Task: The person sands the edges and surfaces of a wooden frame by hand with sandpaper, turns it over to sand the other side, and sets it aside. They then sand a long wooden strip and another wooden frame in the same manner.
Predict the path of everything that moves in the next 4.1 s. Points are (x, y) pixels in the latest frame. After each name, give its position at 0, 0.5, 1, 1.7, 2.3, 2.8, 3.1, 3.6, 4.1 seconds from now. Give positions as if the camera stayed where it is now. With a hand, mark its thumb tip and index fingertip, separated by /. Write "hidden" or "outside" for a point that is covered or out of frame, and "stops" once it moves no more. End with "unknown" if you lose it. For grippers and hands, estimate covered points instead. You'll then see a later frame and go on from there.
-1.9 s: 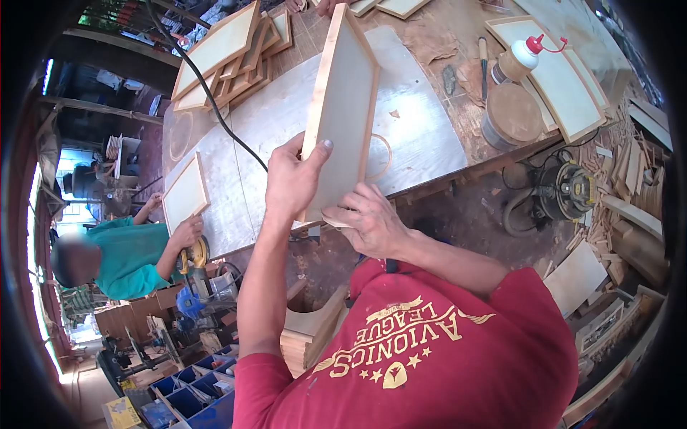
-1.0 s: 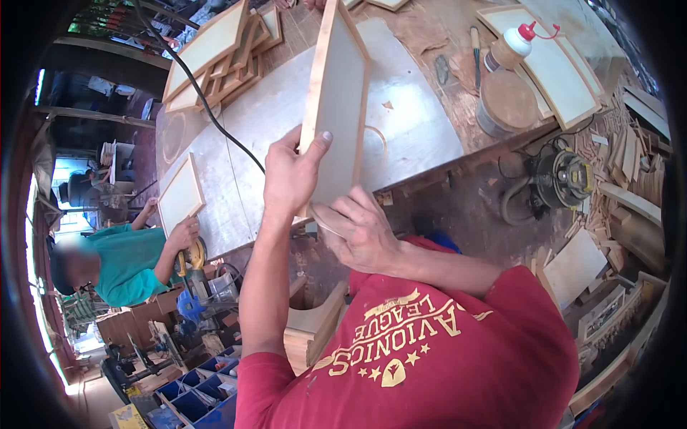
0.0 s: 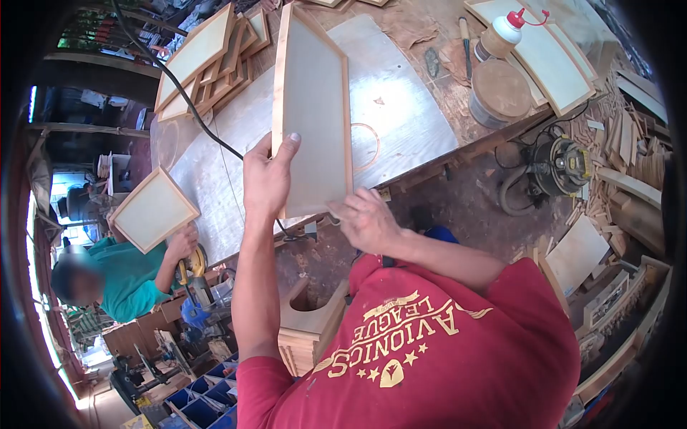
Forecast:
folded sandpaper: (337, 210) (348, 210) (351, 207) (355, 206) (350, 210) stops
left hand: (294, 135)/(295, 137) (300, 134)/(298, 135) (300, 129)/(297, 131) (299, 134)/(298, 135) (303, 127)/(302, 130) (305, 126)/(304, 130) (309, 132)/(307, 139) stops
right hand: (345, 220)/(329, 205) (357, 218)/(342, 202) (356, 211)/(343, 201) (354, 213)/(347, 205) (351, 218)/(353, 213) (353, 215)/(357, 212) (358, 220)/(355, 214) (356, 222)/(357, 216) (348, 226)/(347, 214)

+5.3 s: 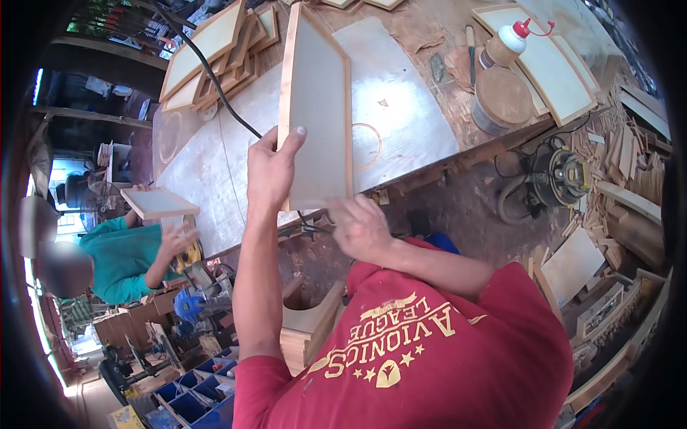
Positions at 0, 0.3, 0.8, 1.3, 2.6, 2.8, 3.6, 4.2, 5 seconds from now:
wooden frame with pale panel: (318, 112) (312, 114) (277, 140) (270, 135) (313, 113) (318, 105) (334, 99) (313, 115) (324, 140)
folded sandpaper: (338, 209) (364, 207) (432, 197) (401, 195) (439, 201) (440, 198) (451, 197) (477, 190) (449, 195)
left hand: (301, 127)/(301, 129) (288, 143)/(289, 135) (258, 215)/(255, 196) (257, 217)/(254, 198) (306, 157)/(304, 135) (315, 148)/(310, 127) (363, 141)/(342, 113) (299, 138)/(296, 119) (307, 201)/(312, 189)
right hand: (341, 228)/(332, 198) (369, 218)/(358, 195) (435, 209)/(425, 188) (409, 208)/(396, 192) (438, 210)/(432, 191) (440, 207)/(433, 187) (451, 203)/(445, 184) (471, 195)/(469, 178) (449, 204)/(443, 187)

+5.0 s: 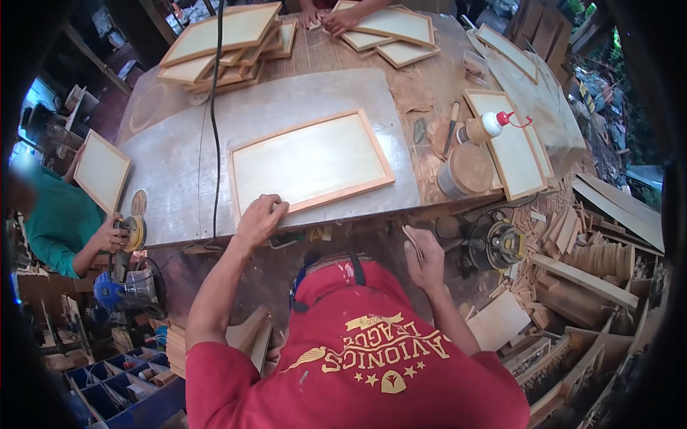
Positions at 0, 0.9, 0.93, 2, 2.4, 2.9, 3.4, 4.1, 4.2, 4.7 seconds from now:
wooden frame with pale panel: (309, 164) (297, 174) (297, 174) (295, 173) (295, 172) (298, 171) (310, 173) (311, 174) (315, 174) (317, 174)
folded sandpaper: (411, 237) (327, 210) (315, 210) (251, 218) (251, 221) (278, 216) (295, 213) (350, 211) (330, 214) (308, 217)
left hand: (276, 216)/(285, 205) (259, 225)/(242, 202) (259, 225)/(243, 201) (259, 228)/(242, 201) (259, 226)/(243, 201) (263, 226)/(244, 201) (263, 226)/(244, 201) (306, 219)/(291, 192) stops
right hand: (410, 245)/(408, 230) (326, 211)/(322, 207) (315, 213)/(312, 209) (254, 221)/(252, 218) (256, 220)/(256, 217) (284, 223)/(274, 217) (297, 218)/(296, 213) (363, 214)/(360, 208) (341, 215)/(338, 210) (329, 220)/(327, 217)

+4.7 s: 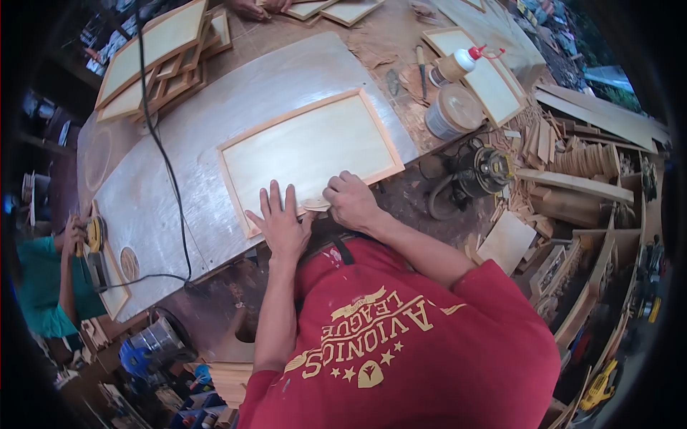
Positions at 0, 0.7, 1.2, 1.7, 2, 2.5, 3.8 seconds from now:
folded sandpaper: (317, 205) (360, 184) (341, 198) (286, 221) (261, 228) (258, 226) (392, 147)
left hand: (312, 212)/(289, 187) (313, 212)/(280, 189) (279, 227)/(239, 209) (274, 228)/(228, 216) (273, 227)/(230, 216) (267, 228)/(237, 212) (283, 232)/(244, 221)
right hand: (340, 201)/(336, 198) (372, 186)/(368, 181) (360, 205)/(347, 186) (306, 227)/(291, 210) (277, 234)/(262, 222) (264, 235)/(255, 226) (388, 154)/(394, 139)

